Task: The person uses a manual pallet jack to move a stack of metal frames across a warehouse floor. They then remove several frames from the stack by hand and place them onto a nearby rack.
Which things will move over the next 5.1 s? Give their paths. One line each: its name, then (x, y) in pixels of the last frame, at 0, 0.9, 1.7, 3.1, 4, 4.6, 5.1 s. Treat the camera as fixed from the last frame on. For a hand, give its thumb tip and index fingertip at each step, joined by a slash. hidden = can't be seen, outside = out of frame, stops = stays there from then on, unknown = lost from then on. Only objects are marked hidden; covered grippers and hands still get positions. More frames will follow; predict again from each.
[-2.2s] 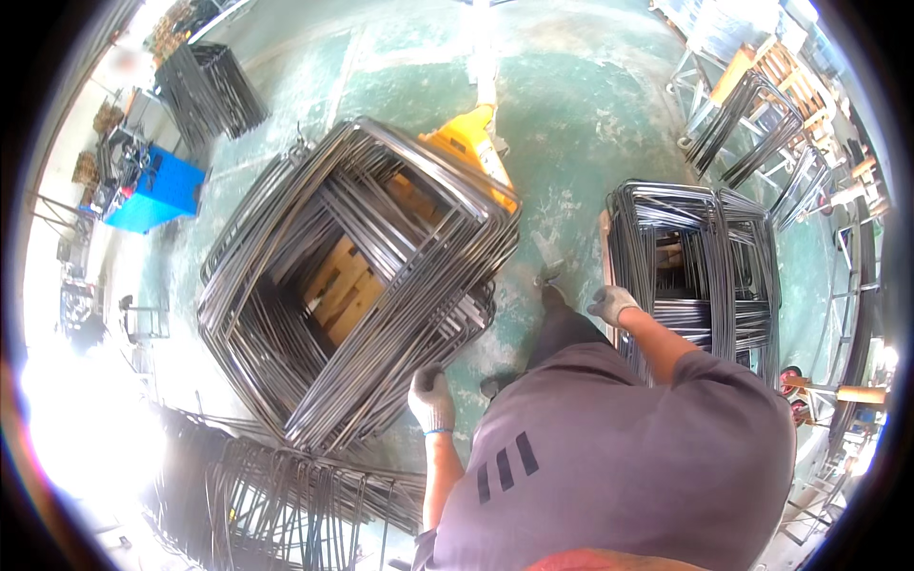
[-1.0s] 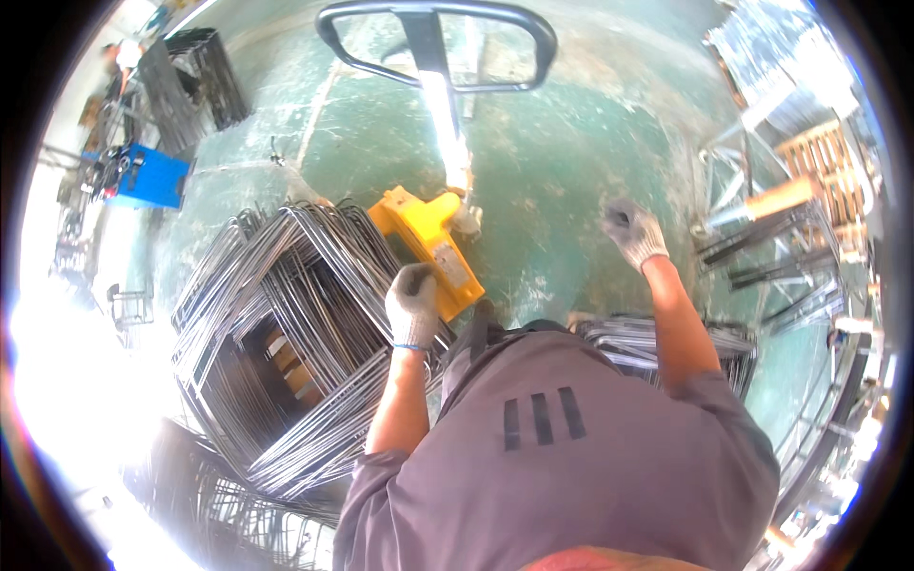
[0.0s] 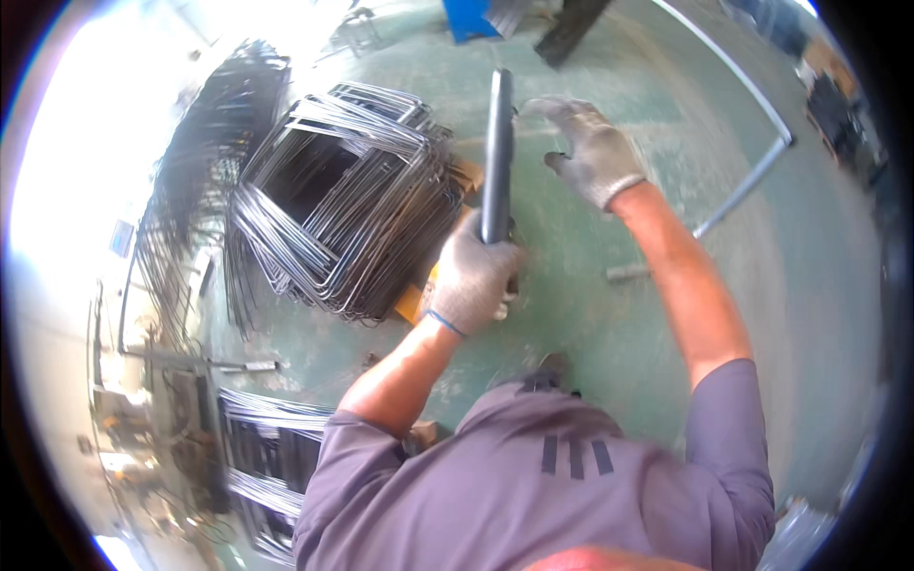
yellow manual pallet jack: (450, 257) (507, 268) (537, 294) (577, 295) (499, 337) (429, 367) (385, 333)
stack of metal frames on a wooden pallet: (350, 200) (592, 202) (668, 304) (653, 175) (428, 300) (311, 291) (251, 281)
left hand: (522, 251)/(512, 237) (696, 412)/(692, 405) (709, 473)/(710, 466) (738, 369)/(738, 362) (502, 502)/(498, 504) (287, 494)/(282, 490) (240, 421)/(239, 419)
right hand: (557, 150)/(533, 103) (738, 313)/(736, 301) (765, 386)/(764, 373) (662, 216)/(667, 192) (422, 339)/(428, 317) (311, 393)/(310, 385) (272, 339)/(271, 331)

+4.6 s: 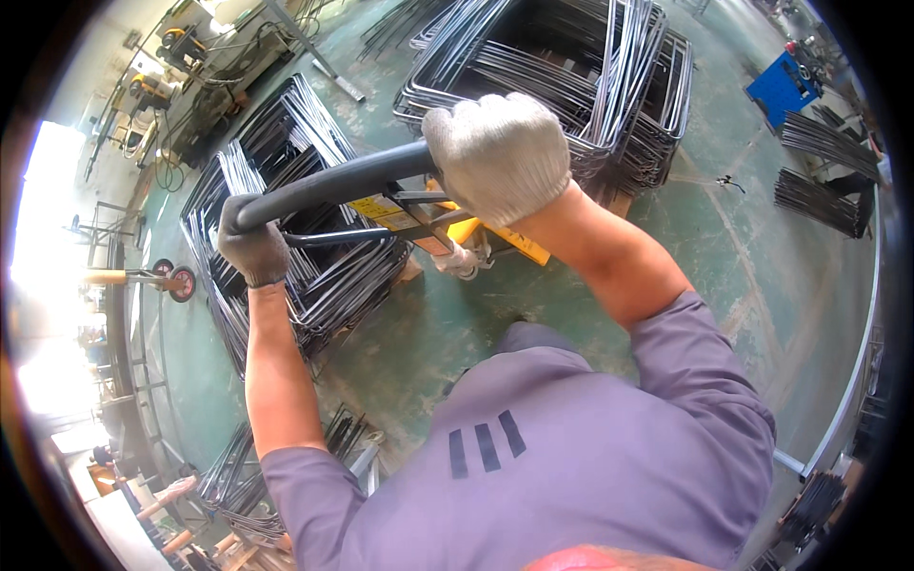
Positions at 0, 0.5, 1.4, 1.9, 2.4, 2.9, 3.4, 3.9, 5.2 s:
yellow manual pallet jack: (471, 231) (426, 120) (458, 44) (483, 34) (515, 59) (516, 117) (587, 168) (630, 243) (659, 448)
stack of metal frames on a wooden pallet: (550, 83) (477, 10) outside outside (586, 8) (600, 51) (665, 95) (705, 156) (730, 397)
left hand: (260, 208)/(261, 200) (290, 100)/(293, 98) outside outside (345, 110)/(349, 108) (388, 228)/(392, 228) (463, 303)/(463, 304) (527, 405)/(538, 402) (566, 526)/(574, 526)
right hand: (445, 150)/(458, 144) (433, 67)/(446, 60) outside outside (485, 118)/(482, 115) (525, 234)/(522, 226) (597, 288)/(592, 279) (650, 370)/(645, 358) (665, 499)/(641, 471)

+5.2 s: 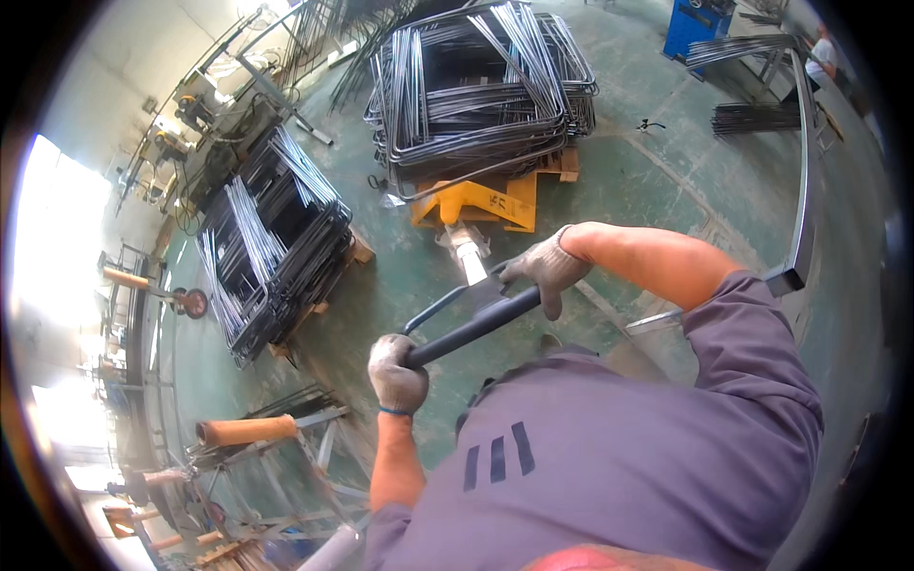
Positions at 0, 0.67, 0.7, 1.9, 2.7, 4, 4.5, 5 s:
yellow manual pallet jack: (466, 201) (438, 237) (438, 237) (450, 305) (496, 462) outside outside (735, 560)
left hand: (409, 357)/(414, 351) (390, 379)/(392, 377) (389, 380)/(392, 378) (394, 443)/(399, 438) (384, 551)/(386, 544) outside (731, 557)/(729, 559) (740, 550)/(738, 550)
right hand: (556, 317)/(509, 286) (531, 357)/(509, 337) (531, 358)/(510, 339) (499, 444)/(506, 432) outside/(483, 564) outside outside outside

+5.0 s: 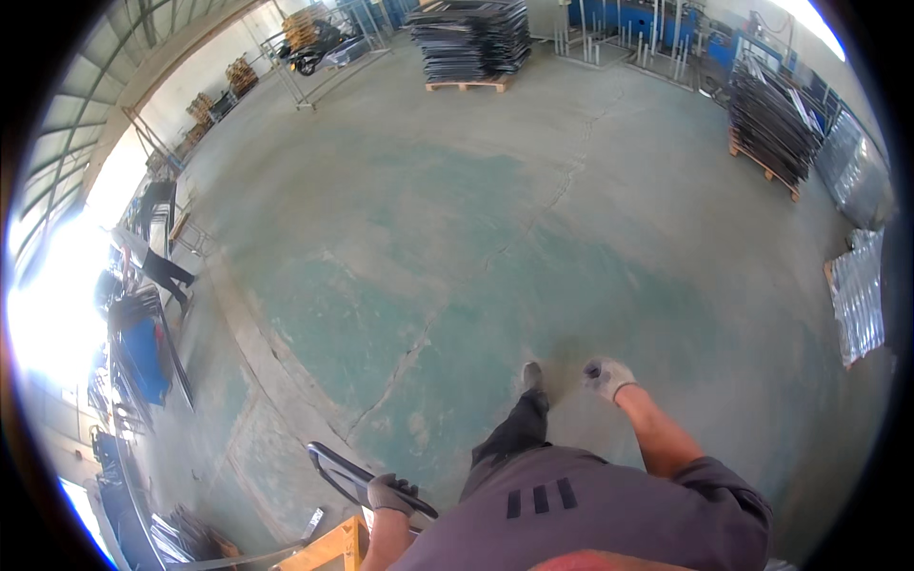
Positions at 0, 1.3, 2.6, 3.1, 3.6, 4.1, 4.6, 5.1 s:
yellow manual pallet jack: (336, 545) (449, 360) (455, 404) (414, 459) (365, 500) (325, 558) outside outside
metal rack with T-shaped feet: (200, 565) (200, 565) (200, 565) (200, 565) (200, 565) (200, 565) (200, 565) (224, 519)
left hand: (389, 474)/(392, 476) (500, 283)/(503, 293) (583, 264)/(586, 277) (543, 294)/(544, 305) (526, 435)/(527, 441) (475, 557)/(475, 558) outside outside
right hand: (587, 381)/(589, 371) (586, 171)/(581, 171) (522, 237)/(519, 242) (475, 276)/(471, 279) (451, 395)/(446, 395) (409, 510)/(400, 505) (248, 519)/(227, 497) (228, 535)/(227, 529)

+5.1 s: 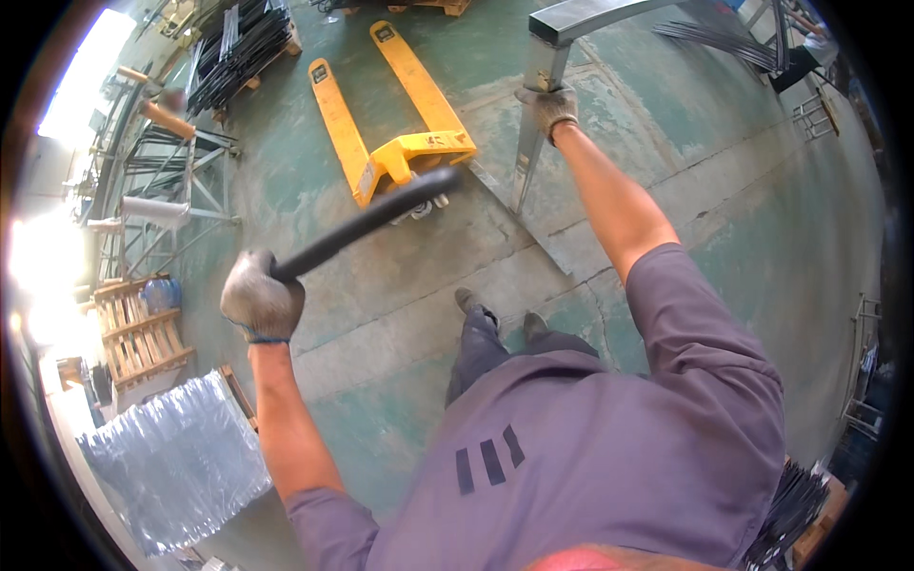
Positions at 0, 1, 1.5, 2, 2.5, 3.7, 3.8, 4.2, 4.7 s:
yellow manual pallet jack: (403, 154) (351, 54) (283, 49) (280, 107) (265, 161) (285, 432) (291, 456) (308, 527) (347, 568)
metal rack with T-shaped feet: (543, 86) (554, 84) (500, 96) stops
left hand: (277, 271)/(277, 268) (235, 58)/(237, 57) (215, 83)/(211, 82) (201, 179)/(197, 176) (187, 239)/(183, 239) (288, 492)/(287, 489) (295, 508)/(295, 505) (336, 566)/(337, 566) outside
right hand: (517, 90)/(525, 85) (513, 89)/(536, 93) (249, 116)/(260, 90) (222, 231)/(229, 221) (217, 287)/(221, 279) (362, 511)/(357, 505) (370, 523)/(366, 518) outside outside

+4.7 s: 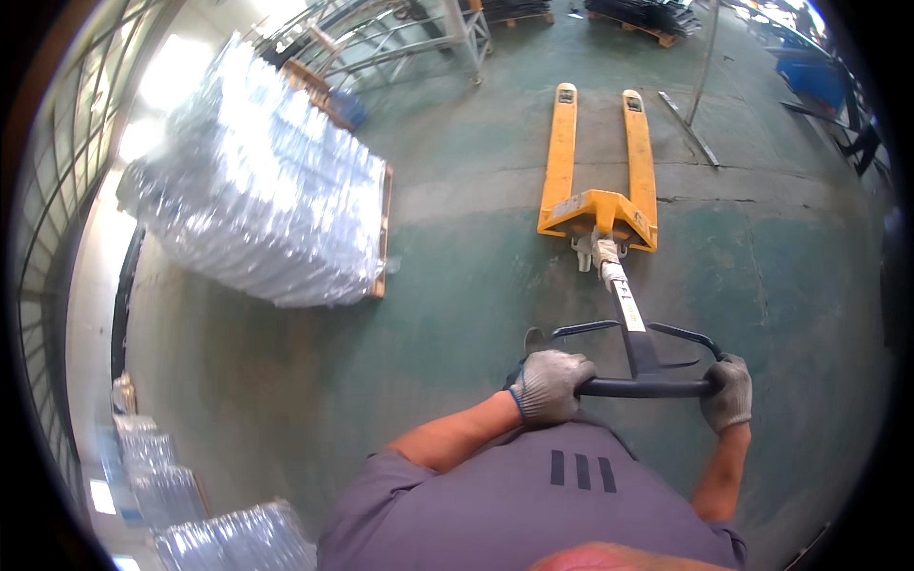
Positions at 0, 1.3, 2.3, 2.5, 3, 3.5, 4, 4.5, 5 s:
yellow manual pallet jack: (601, 211) outside outside outside (430, 508) (407, 343) (361, 216) (370, 134) (386, 83)
left hand: (574, 391)/(586, 380) outside outside outside (386, 519)/(383, 521) (274, 340)/(268, 332) (255, 189)/(256, 186) (289, 111)/(290, 107) (322, 58)/(323, 54)
right hand: (709, 381)/(709, 381) outside outside (670, 560)/(676, 570) (545, 420)/(562, 432) (353, 207)/(368, 199) (325, 132)/(327, 125) (359, 55)/(360, 50) (374, 27)/(375, 24)

